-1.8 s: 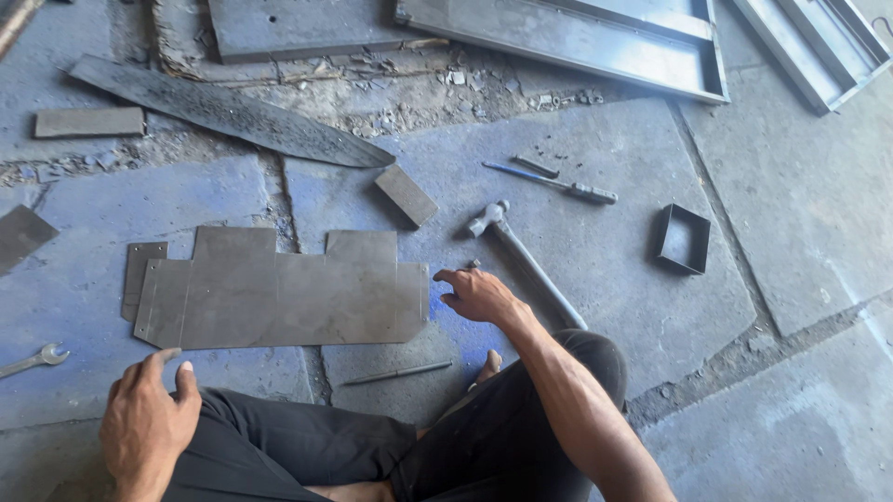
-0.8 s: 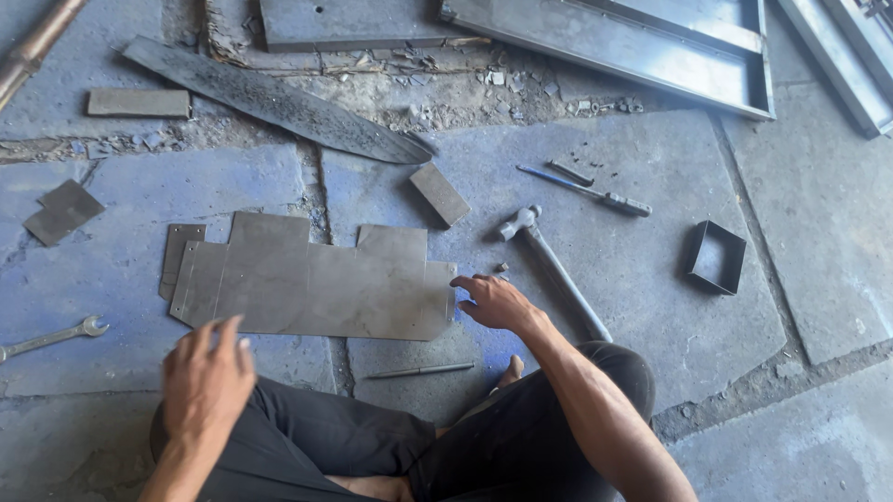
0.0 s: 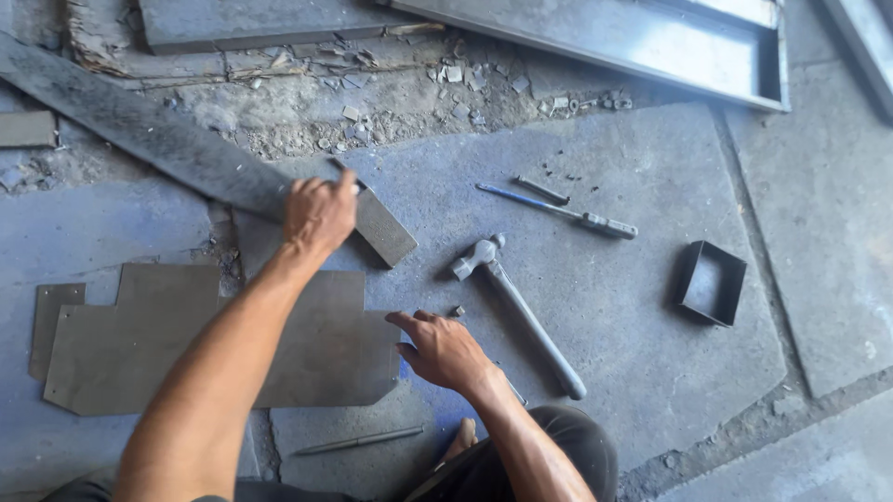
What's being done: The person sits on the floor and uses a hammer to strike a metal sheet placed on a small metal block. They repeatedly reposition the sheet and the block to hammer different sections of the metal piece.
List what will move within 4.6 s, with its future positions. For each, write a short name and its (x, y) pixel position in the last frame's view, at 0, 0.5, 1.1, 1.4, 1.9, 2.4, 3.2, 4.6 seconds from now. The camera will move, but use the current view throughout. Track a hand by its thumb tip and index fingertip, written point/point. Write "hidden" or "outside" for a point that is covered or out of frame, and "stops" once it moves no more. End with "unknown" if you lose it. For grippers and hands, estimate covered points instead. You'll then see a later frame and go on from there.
ball-peen hammer: (522, 310) (522, 310) (511, 293) (498, 285) (467, 361) (485, 339) (478, 345) (483, 336)
short metal punch: (345, 170) (331, 165) (352, 305) (354, 310) (371, 332) (344, 327) (372, 314) (362, 324)
left hand: (350, 187)/(347, 189) (339, 155)/(321, 165) (362, 297)/(360, 293) (364, 300)/(366, 293) (391, 324)/(391, 312) (355, 311)/(359, 305) (379, 303)/(386, 300) (371, 309)/(374, 306)
right hand: (398, 348)/(391, 315) (416, 339)/(422, 305) (502, 294)/(512, 260) (495, 290)/(510, 266) (444, 356)/(451, 319) (458, 318)/(475, 287) (456, 329)/(472, 293) (454, 316)/(472, 284)

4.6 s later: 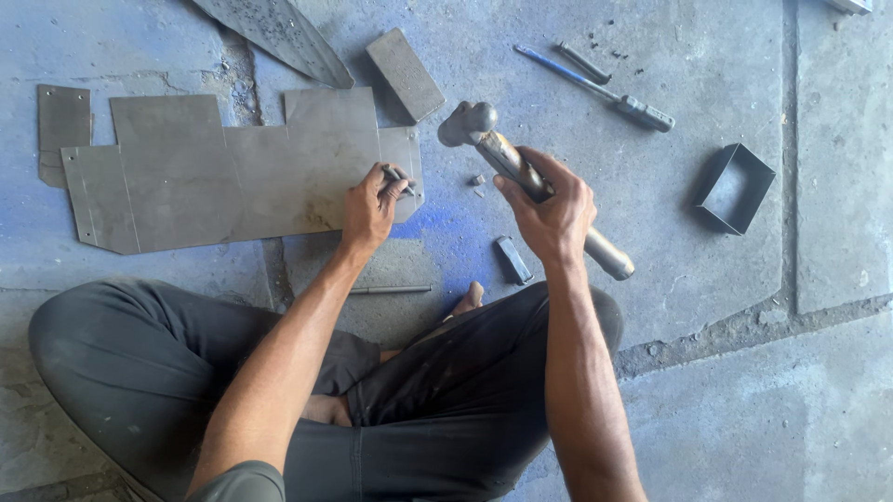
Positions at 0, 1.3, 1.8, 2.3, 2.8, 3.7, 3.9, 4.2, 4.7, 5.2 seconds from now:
large notched metal sheet: (240, 177) (267, 157) (276, 159) (289, 174) (314, 194) outside (189, 124) (198, 142) stops
ball-peen hammer: (537, 187) (564, 207) (570, 209) (572, 200) (577, 203) (575, 198) (573, 200) (570, 194) (562, 159) (542, 162)
short metal punch: (399, 181) hidden hidden (200, 91) (209, 122) (104, 132) (253, 203) (244, 191) (358, 108) (369, 112)
left hand: (402, 178)/(405, 176) (231, 144)/(190, 51) (244, 138)/(208, 55) (234, 140)/(193, 88) (237, 159)/(198, 115) (132, 109)/(143, 154) (266, 190)/(267, 213) (263, 179)/(266, 181) (364, 108)/(366, 108) (373, 111)/(381, 107)
right hand: (497, 182)/(521, 151) (523, 177)/(545, 165) (531, 176)/(552, 167) (535, 167)/(553, 159) (540, 170)/(558, 161) (537, 162)/(558, 153) (530, 166)/(548, 157) (528, 163)/(549, 152) (532, 143)/(558, 125) (513, 152)/(538, 129)

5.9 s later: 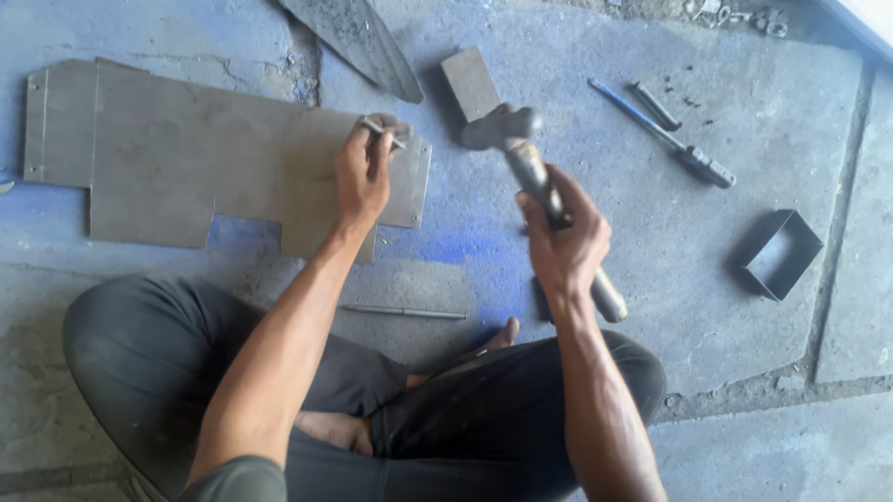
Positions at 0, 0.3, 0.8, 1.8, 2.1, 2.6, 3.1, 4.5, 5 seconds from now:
large notched metal sheet: (227, 159) (227, 159) (227, 159) (227, 159) (227, 159) (211, 141) outside outside outside
ball-peen hammer: (555, 206) (580, 203) (568, 217) (592, 210) (559, 222) (565, 225) hidden hidden hidden
short metal punch: (382, 134) (397, 181) (407, 183) (429, 258) (373, 242) (394, 272) (394, 272) hidden hidden
small dark metal plate with holes: (67, 61) (67, 61) (67, 61) (67, 61) (67, 61) (67, 61) (67, 61) outside outside
left hand: (391, 137)/(403, 129) (403, 180)/(409, 177) (409, 188)/(418, 181) (422, 269)/(424, 257) (379, 253)/(378, 237) (57, 220)/(36, 200) (40, 142)/(29, 120) outside outside
right hand: (527, 195)/(548, 166) (544, 185)/(579, 156) (529, 203)/(560, 170) (565, 178)/(565, 159) (497, 191)/(501, 167) (413, 164)/(431, 148) (601, 127)/(599, 89) (110, 204)/(108, 150) (21, 414)/(6, 381)

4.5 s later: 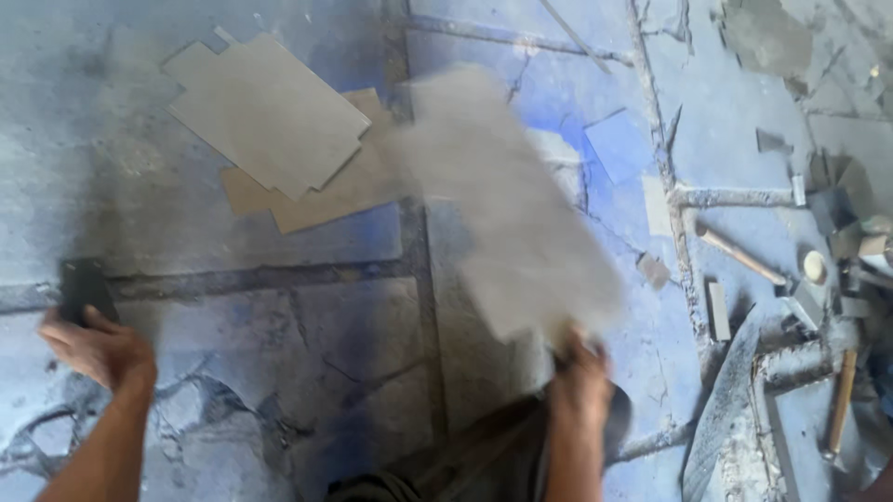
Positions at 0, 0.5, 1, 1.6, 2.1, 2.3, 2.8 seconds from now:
large notched metal sheet: (502, 209) (271, 156) (228, 151) (279, 166) (284, 143) (450, 111) (813, 193)
small dark metal plate with holes: (87, 296) (126, 327) (106, 340) hidden hidden hidden (456, 114)
stack of notched metal sheets: (286, 137) (286, 137) (286, 137) (311, 125) (338, 105) outside outside
left hand: (90, 314)/(65, 311) (140, 345)/(115, 343) (121, 358)/(99, 358) unknown
right hand: (579, 340)/(593, 336) (371, 223)/(389, 213) (355, 203)/(381, 210) (395, 205)/(422, 208) (407, 164)/(417, 166) (558, 100)/(573, 102) (827, 299)/(816, 319)

